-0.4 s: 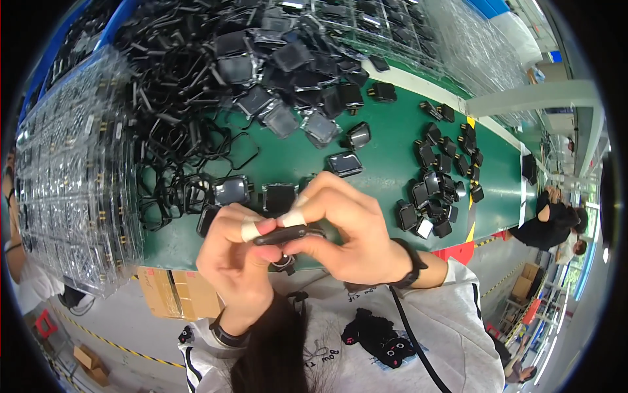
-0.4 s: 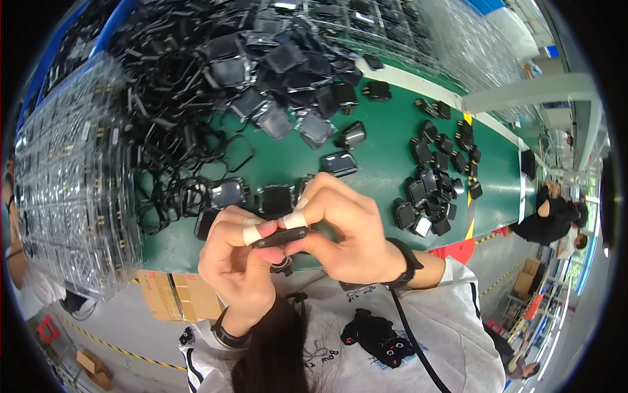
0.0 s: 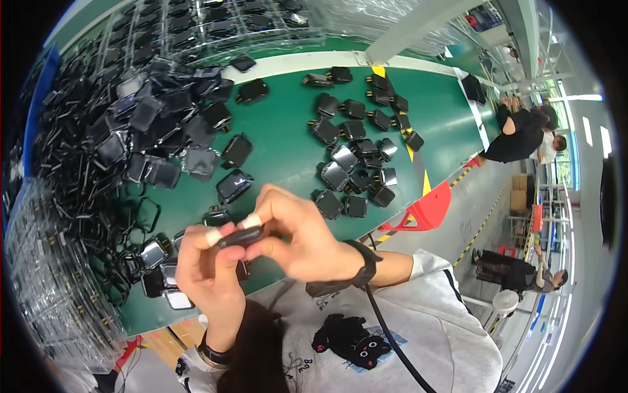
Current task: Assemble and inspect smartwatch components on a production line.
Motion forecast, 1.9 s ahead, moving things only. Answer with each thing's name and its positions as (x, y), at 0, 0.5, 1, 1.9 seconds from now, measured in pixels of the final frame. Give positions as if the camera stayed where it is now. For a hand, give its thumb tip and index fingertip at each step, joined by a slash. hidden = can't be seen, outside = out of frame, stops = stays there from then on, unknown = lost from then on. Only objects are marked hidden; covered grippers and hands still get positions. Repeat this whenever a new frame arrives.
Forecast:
black smartwatch body with frame: (240, 237) (285, 228) (333, 205) hidden
black smartwatch body with glossy screen: hidden hidden (287, 196) (129, 271)
left hand: (242, 246)/(226, 233) (274, 235)/(251, 213) (274, 202)/(273, 182) (133, 286)/(118, 261)
right hand: (247, 253)/(248, 231) (294, 231)/(292, 212) (336, 214)/(333, 183) (176, 220)/(164, 217)

